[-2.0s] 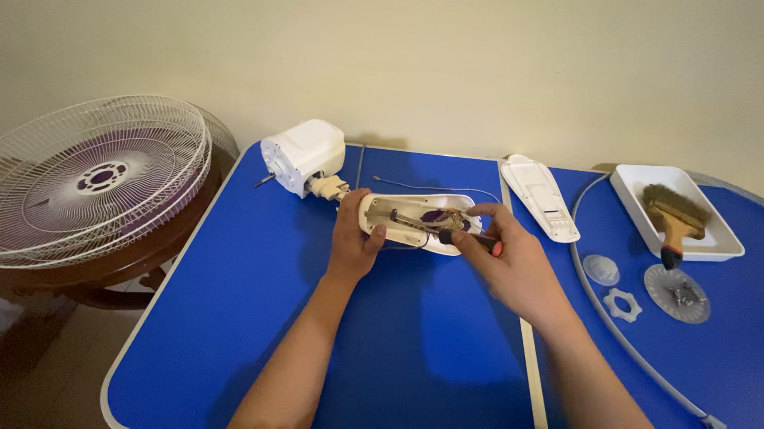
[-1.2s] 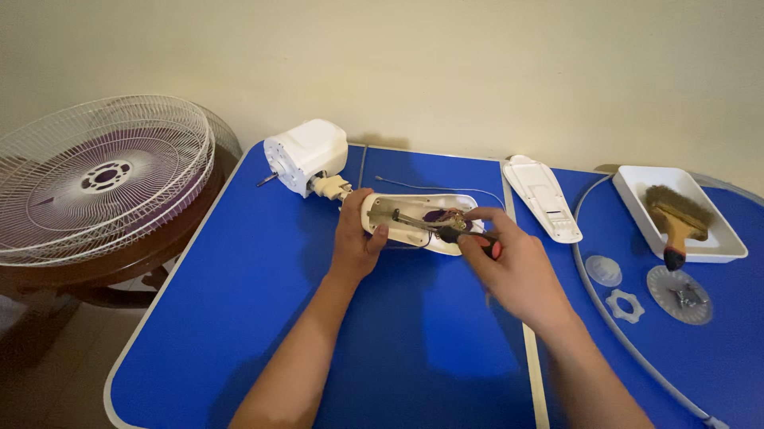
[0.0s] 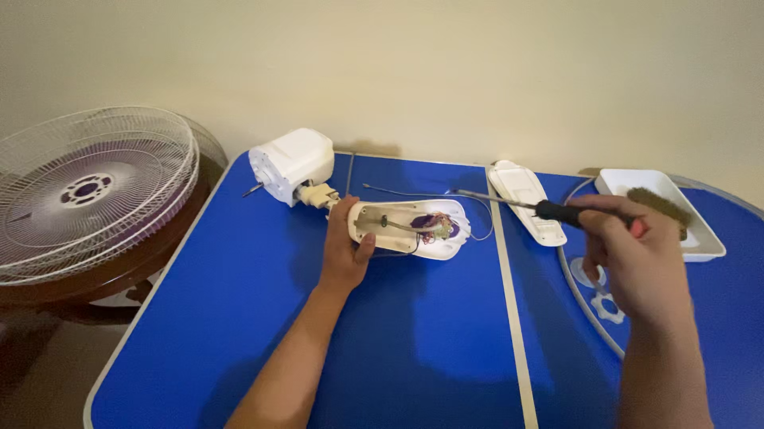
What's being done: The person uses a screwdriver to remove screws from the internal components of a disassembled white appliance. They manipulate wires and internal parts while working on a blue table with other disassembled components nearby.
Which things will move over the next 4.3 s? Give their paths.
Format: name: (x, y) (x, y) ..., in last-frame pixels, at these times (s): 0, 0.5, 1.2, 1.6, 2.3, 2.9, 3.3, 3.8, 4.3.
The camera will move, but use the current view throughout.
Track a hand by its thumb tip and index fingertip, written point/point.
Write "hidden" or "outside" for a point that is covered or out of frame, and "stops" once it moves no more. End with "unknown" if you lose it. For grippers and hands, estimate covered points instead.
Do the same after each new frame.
black and red screwdriver: (546, 210) (562, 236) (565, 248) (559, 252) (585, 243) (618, 247) (620, 251) (601, 249) (603, 250)
small metal screw: (452, 192) (488, 208) (496, 224) (495, 229) (519, 211) (557, 213) (552, 218) (532, 219) (535, 221)
right hand: (591, 216)/(573, 206) (595, 244)/(582, 238) (594, 254)/(580, 249) (589, 258)/(576, 253) (618, 250)/(602, 247) (652, 253)/(637, 252) (658, 253)/(645, 252) (640, 254)/(623, 254) (641, 253)/(624, 252)

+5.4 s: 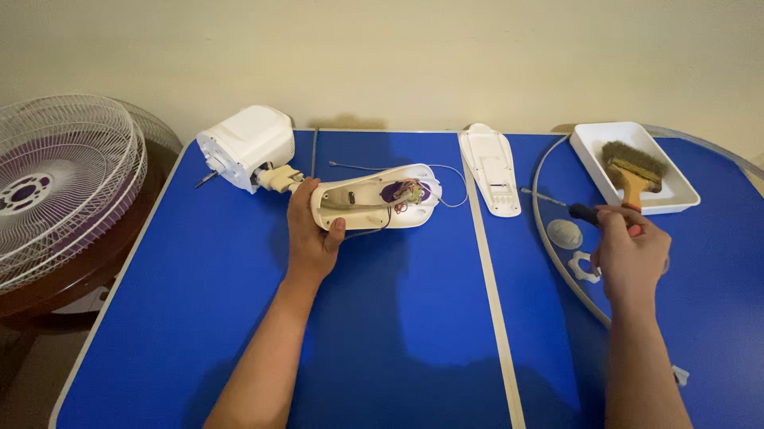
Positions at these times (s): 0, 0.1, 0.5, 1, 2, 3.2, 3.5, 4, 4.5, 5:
black and red screwdriver: (577, 211) (574, 206) (558, 210) (566, 212) (576, 218) (577, 209) (575, 208) (567, 209) (537, 210) (425, 211)
small metal screw: (524, 191) (520, 182) (505, 187) (500, 192) (508, 200) (509, 185) (511, 183) hidden hidden hidden
right hand: (606, 214)/(597, 211) (604, 212)/(593, 208) (581, 213)/(572, 212) (599, 214)/(584, 212) (609, 214)/(599, 215) (612, 210)/(597, 210) (608, 211)/(595, 210) (602, 215)/(589, 211) (578, 219)/(560, 215) (454, 213)/(444, 207)

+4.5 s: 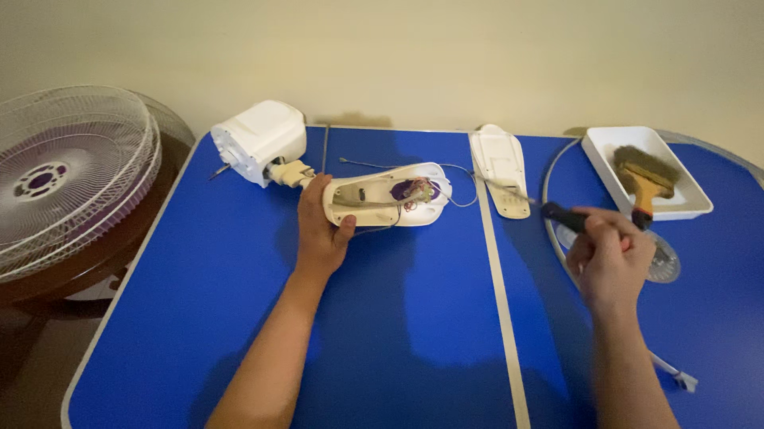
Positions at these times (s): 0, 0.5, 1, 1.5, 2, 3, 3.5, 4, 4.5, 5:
black and red screwdriver: (550, 211) (436, 209) (432, 212) (430, 211) (432, 213) (496, 201) (583, 218) (573, 223) (575, 229) (574, 222)
small dark cord clamp: (362, 194) (362, 194) (362, 194) (362, 194) (360, 197) (402, 176) (502, 184) (506, 192) stops
right hand: (593, 221)/(574, 216) (465, 212)/(455, 205) (463, 215)/(453, 211) (460, 215)/(450, 210) (461, 216)/(451, 210) (537, 202)/(520, 202) (627, 227)/(606, 224) (605, 232)/(591, 229) stops

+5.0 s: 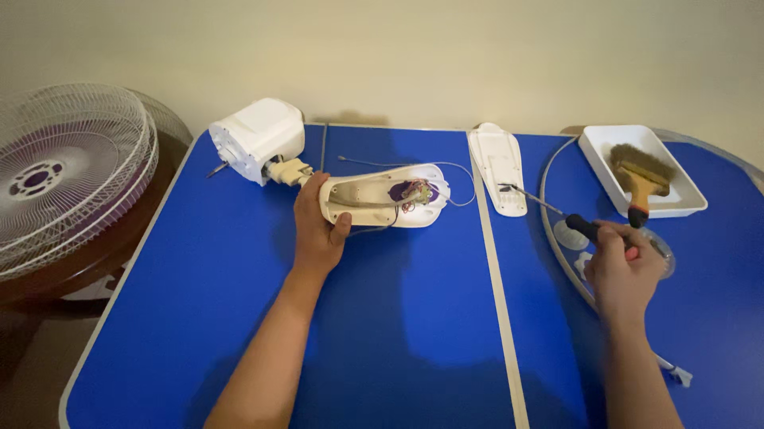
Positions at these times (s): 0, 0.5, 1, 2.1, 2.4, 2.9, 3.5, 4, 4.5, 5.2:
black and red screwdriver: (573, 222) (540, 225) (500, 225) (501, 237) (476, 241) (474, 233) (486, 218) stops
left hand: (350, 215)/(323, 179) (342, 211)/(323, 177) (322, 194)/(325, 166) (334, 164)/(338, 153) (333, 163)/(340, 153) (339, 163)/(340, 150) (336, 164)/(340, 153) (337, 166)/(341, 157) stops
right hand: (606, 231)/(593, 229) (580, 236)/(565, 229) (548, 217)/(544, 224) (541, 232)/(543, 232) (492, 250)/(509, 223) (487, 255)/(492, 238) (508, 200)/(514, 200) (488, 213)/(506, 198) (499, 192)/(536, 186) (499, 200)/(513, 206)

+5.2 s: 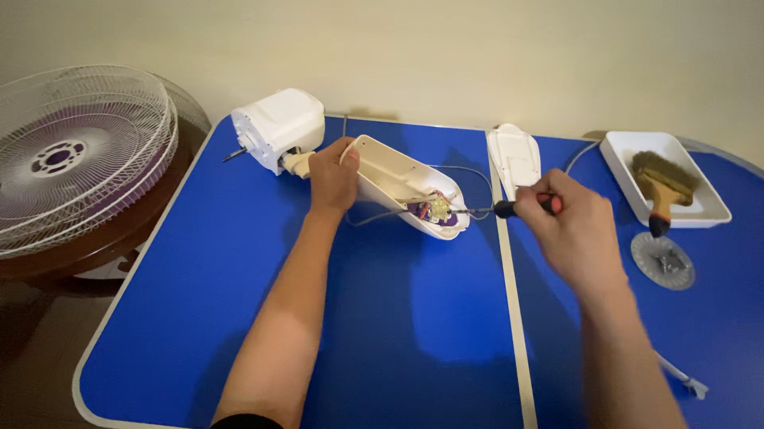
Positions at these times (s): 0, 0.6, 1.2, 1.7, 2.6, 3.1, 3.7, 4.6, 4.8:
right hand: (521, 193)/(534, 200) (556, 161)/(559, 162) (531, 171)/(560, 154) (527, 181)/(547, 160) (532, 176)/(561, 151) (548, 154)/(550, 161) (541, 181)/(550, 157) (539, 191)/(560, 158) (534, 185)/(557, 165)

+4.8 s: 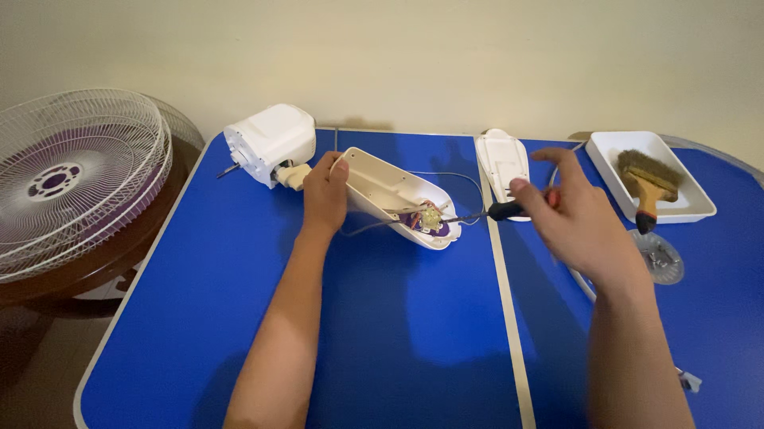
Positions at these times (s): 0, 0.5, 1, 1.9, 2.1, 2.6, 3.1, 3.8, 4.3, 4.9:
right hand: (522, 189)/(544, 168) (524, 179)/(541, 162) (530, 177)/(544, 161) (527, 191)/(552, 153) (532, 171)/(553, 156) (528, 168)/(536, 160) (528, 193)/(552, 155) (530, 172)/(538, 164) (527, 179)/(536, 161) (520, 198)/(538, 150)

